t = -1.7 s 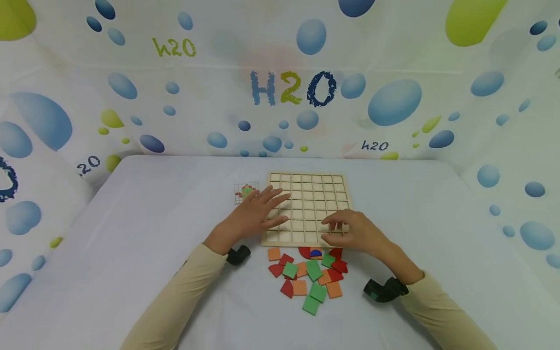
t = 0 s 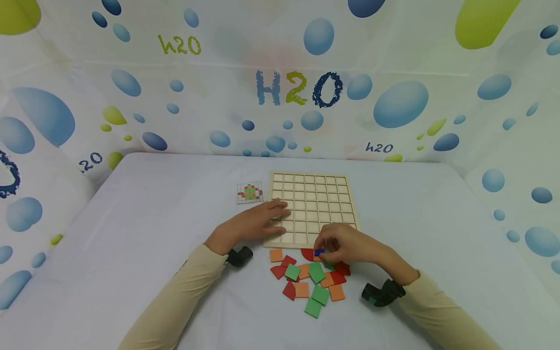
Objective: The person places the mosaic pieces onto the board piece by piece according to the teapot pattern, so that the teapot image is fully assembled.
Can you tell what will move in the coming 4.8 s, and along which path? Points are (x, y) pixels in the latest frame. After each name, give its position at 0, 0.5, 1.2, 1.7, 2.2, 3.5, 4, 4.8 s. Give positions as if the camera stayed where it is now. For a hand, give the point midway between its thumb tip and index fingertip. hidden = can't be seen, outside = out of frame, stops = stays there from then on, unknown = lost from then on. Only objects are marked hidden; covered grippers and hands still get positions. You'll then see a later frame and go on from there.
blue semicircle mosaic piece: (319, 252) (320, 230) (320, 207) (316, 194) (313, 185) (307, 181) stops
right hand: (311, 255) (312, 233) (313, 209) (309, 196) (307, 187) (302, 180) (302, 181) (304, 188)

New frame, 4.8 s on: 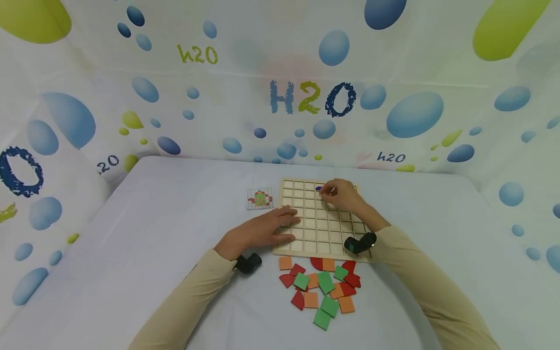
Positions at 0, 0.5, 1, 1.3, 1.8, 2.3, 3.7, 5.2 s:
right hand: (315, 195) (317, 206) (317, 217) (317, 227) (316, 241) (318, 261) (325, 266) (323, 278)

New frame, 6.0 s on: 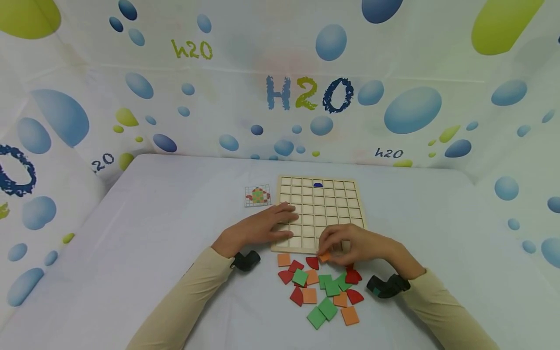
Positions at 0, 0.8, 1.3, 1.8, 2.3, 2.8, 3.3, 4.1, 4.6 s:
orange square mosaic piece: (326, 257) (323, 231) (323, 214) (322, 202) (320, 193) stops
right hand: (318, 259) (315, 232) (314, 215) (314, 203) (313, 196) (312, 194) (311, 195) (312, 211) (309, 229)

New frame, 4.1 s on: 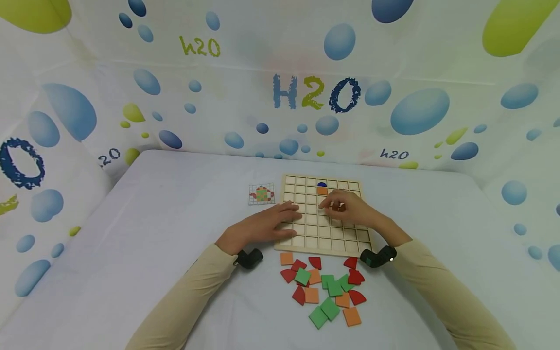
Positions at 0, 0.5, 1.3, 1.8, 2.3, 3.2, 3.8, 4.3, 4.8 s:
red quarter-circle mosaic piece: (315, 262) (315, 262) (316, 262) (318, 263) (318, 263) (325, 232) (330, 213) (334, 200) (335, 191)
right hand: (316, 211) (313, 228) (309, 264) (310, 265) (312, 266) (316, 236) (323, 216) (325, 203) (327, 193)

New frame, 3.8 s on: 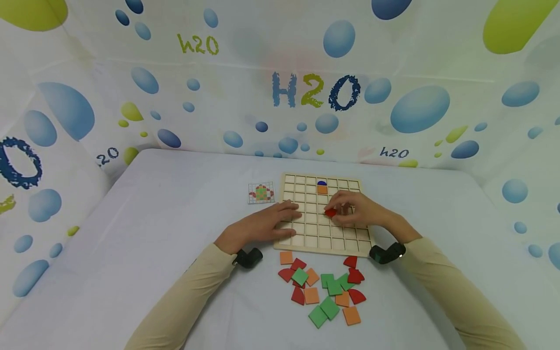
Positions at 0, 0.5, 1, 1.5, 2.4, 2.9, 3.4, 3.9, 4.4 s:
red quarter-circle mosaic piece: (330, 212) (334, 198) (335, 189) stops
right hand: (323, 215) (325, 202) (327, 192) (325, 192) (324, 198) (316, 208) (302, 227) (294, 252) (291, 265)

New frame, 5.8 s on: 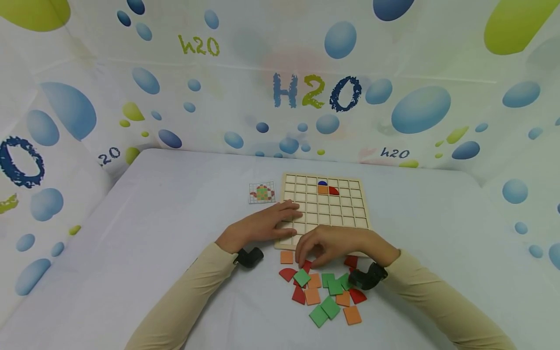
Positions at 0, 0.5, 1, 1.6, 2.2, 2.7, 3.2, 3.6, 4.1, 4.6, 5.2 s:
red quarter-circle mosaic piece: (307, 265) (305, 253) (310, 225) (313, 205) (313, 192) stops
right hand: (299, 269) (299, 255) (304, 229) (306, 209) (305, 192) (305, 192) (307, 192) (306, 198) (303, 209) (298, 229) (294, 257)

